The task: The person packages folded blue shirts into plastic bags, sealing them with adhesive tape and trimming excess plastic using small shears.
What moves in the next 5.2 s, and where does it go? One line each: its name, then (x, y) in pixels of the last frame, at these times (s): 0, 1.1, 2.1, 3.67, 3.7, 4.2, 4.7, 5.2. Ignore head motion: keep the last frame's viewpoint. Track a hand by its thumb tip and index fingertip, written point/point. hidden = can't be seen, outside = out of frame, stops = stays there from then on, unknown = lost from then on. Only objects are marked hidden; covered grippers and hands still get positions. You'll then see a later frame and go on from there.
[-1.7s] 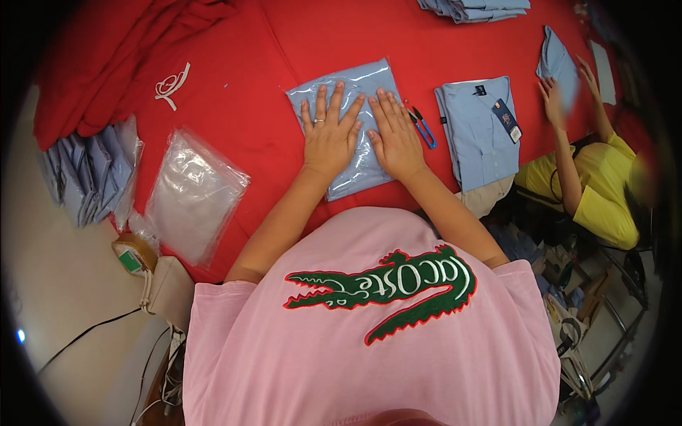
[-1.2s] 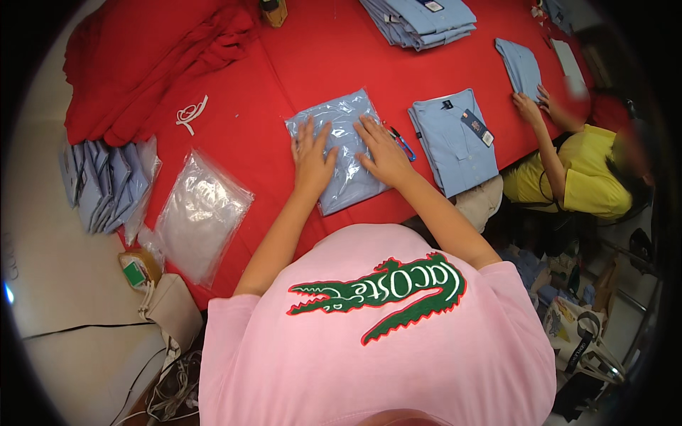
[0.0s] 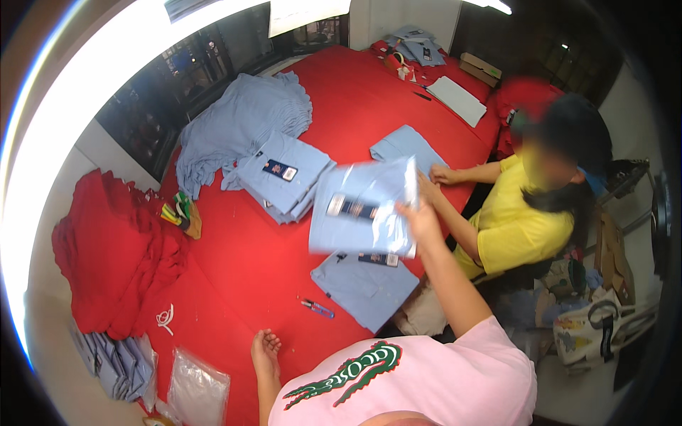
folded blue shirt with hang tag: (364, 285) (364, 285) (358, 336) (288, 371) stops
small blue thread shears: (318, 308) (318, 308) hidden (275, 336) (275, 336) (277, 323) (334, 291) (312, 304)
left hand: (257, 332)/(268, 332) (286, 341)/(291, 339) (338, 337)/(326, 320) (260, 331)/(259, 329) (260, 331)/(259, 330) (248, 339)/(248, 338) outside (285, 369)/(258, 352)
right hand: (394, 205)/(398, 193) (391, 250)/(395, 236) (382, 344)/(383, 320) (280, 337)/(286, 336) (279, 337)/(286, 335) (283, 324)/(289, 322) (335, 294)/(340, 286) (268, 351)/(258, 343)

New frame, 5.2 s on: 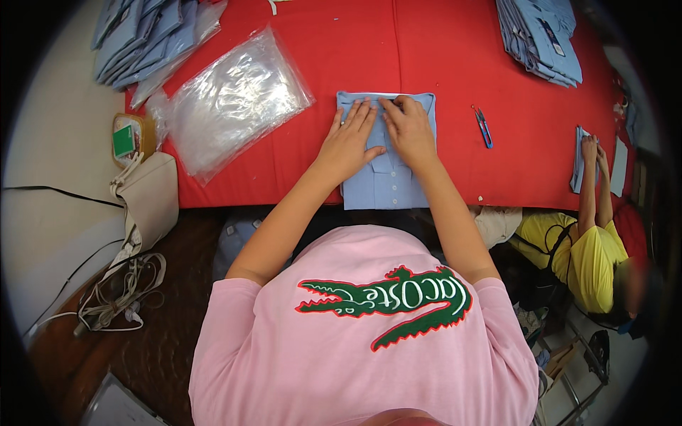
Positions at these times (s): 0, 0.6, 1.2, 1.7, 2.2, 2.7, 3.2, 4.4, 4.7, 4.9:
small blue thread shears: (483, 128) (483, 128) (483, 128) (483, 128) (483, 127) (364, 103) (359, 102) (473, 143) stops
left hand: (383, 150)/(375, 107) (383, 155)/(378, 111) (372, 139)/(344, 97) (347, 97)/(346, 90) (347, 99)/(347, 101) (346, 92)/(340, 91) (346, 94)/(341, 93) (249, 109)/(221, 99) (232, 125)/(217, 114) (225, 126)/(215, 115)
right hand: (388, 117)/(387, 100) (391, 109)/(393, 95) (396, 121)/(401, 105) (406, 137)/(415, 125) (481, 123)/(486, 122) (357, 108)/(367, 111) (355, 104)/(365, 106) (298, 73)/(311, 65) (308, 67)/(313, 61) (328, 55)/(337, 45)

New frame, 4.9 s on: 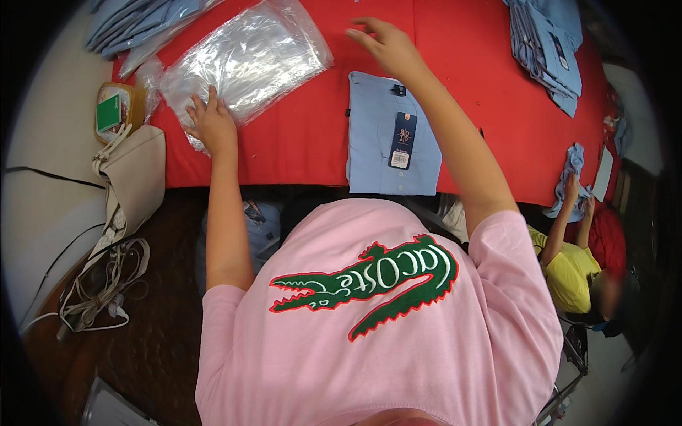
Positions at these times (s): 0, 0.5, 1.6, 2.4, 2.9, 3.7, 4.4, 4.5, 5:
small blue thread shears: (482, 133) (483, 148) (423, 154) (405, 126) (407, 126) (394, 136) (469, 133) (463, 132) (460, 133)
left hand: (223, 99)/(212, 87) (404, 148)/(406, 123) (380, 126)/(379, 117) (375, 132)/(377, 116) (377, 126)/(373, 118) (377, 125)/(374, 123) (424, 126)/(425, 117) (431, 122)/(431, 113) (432, 115)/(428, 115)
right hand: (349, 35)/(356, 26) (478, 160)/(485, 156) (408, 159)/(414, 152) (384, 131)/(391, 127) (389, 128)/(396, 128) (380, 141)/(387, 149) (455, 132)/(457, 126) (448, 130)/(450, 125) (439, 133)/(447, 122)

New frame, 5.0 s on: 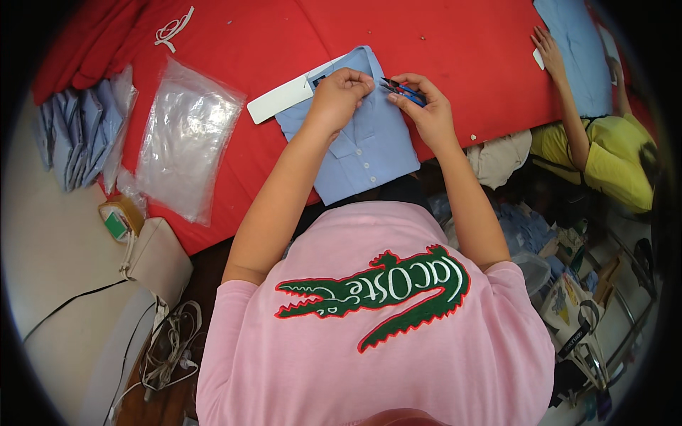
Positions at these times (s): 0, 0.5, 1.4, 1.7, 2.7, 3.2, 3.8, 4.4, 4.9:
small blue thread shears: (404, 92) (398, 89) (442, 93) (422, 80) (363, 117) (341, 132) (331, 133) (331, 129) (328, 128)
left hand: (372, 82)/(371, 83) (373, 82)/(365, 80) (321, 90)/(322, 85) (330, 127)/(321, 126) (327, 125)/(322, 126) (326, 122)/(324, 120) (317, 131)/(322, 126) (320, 128)/(325, 124) (322, 127)/(326, 124)
right hand: (391, 98)/(396, 80) (387, 98)/(389, 81) (433, 69)/(438, 63) (417, 80)/(422, 70) (355, 126)/(348, 123) (337, 137)/(330, 135) (334, 138)/(345, 133) (334, 133)/(342, 136) (337, 129)/(344, 137)

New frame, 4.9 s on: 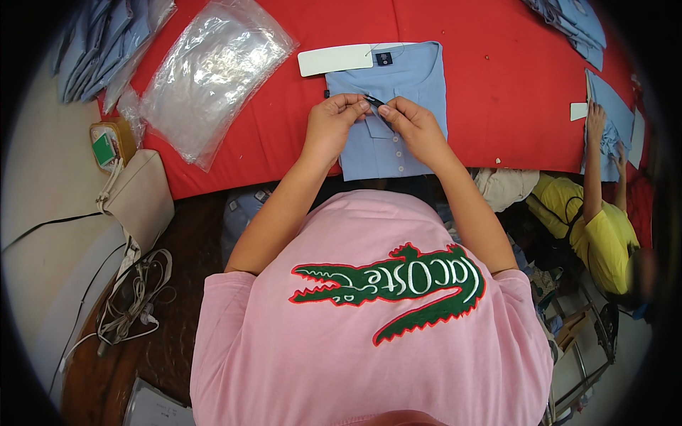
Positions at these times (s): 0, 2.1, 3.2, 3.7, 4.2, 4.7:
small blue thread shears: (378, 104) (486, 99) (491, 96) stops
clear plastic bag: (216, 81) (216, 81) (216, 81) (216, 81) (297, 12) (337, 13)
left hand: (366, 102)/(368, 101) (376, 102)/(373, 81) (308, 83)/(299, 68) (212, 72)/(209, 71) (211, 79)/(199, 72) (297, 17)/outside
right hand: (381, 109)/(383, 119) (483, 98)/(491, 94) (492, 96)/(496, 87) (262, 76)/(228, 51) outside outside

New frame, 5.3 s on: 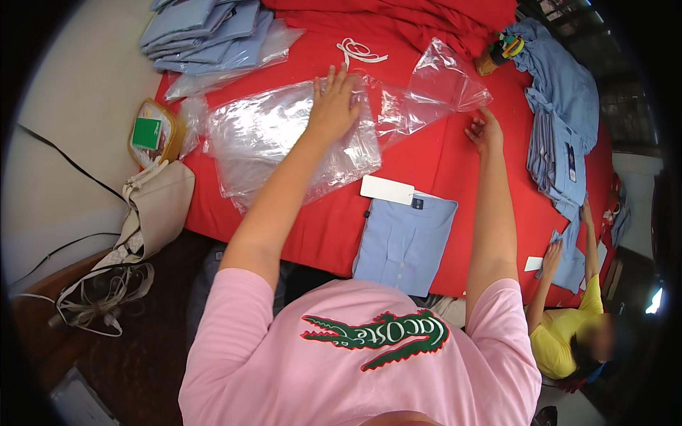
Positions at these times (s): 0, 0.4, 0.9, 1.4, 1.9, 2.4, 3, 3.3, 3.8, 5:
folded blue shirt with hang tag: (404, 243) (404, 243) (404, 243) (404, 243) (404, 243) (404, 243) (403, 238) (395, 232) (404, 245) (406, 249)
clear plastic bag: (405, 109) (395, 110) (430, 127) (434, 121) (453, 133) (497, 216) (436, 246) (416, 245) (416, 236) (409, 280)
left hand: (363, 104)/(352, 77) (378, 121)/(358, 85) (362, 113)/(357, 86) (360, 115)/(366, 88) (362, 110)/(359, 79) (363, 100)/(352, 70) (385, 207)/(373, 182) (363, 179)/(340, 160) (386, 250)/(392, 238) (396, 295)/(395, 292)
right hand: (481, 106)/(477, 110) (403, 104)/(443, 90) (498, 161)/(493, 159) (507, 128)/(490, 137) (519, 153)/(514, 167) (556, 265)/(550, 261) (397, 316)/(406, 310) (447, 247)/(450, 233) (461, 247)/(465, 240) (460, 296)/(466, 291)

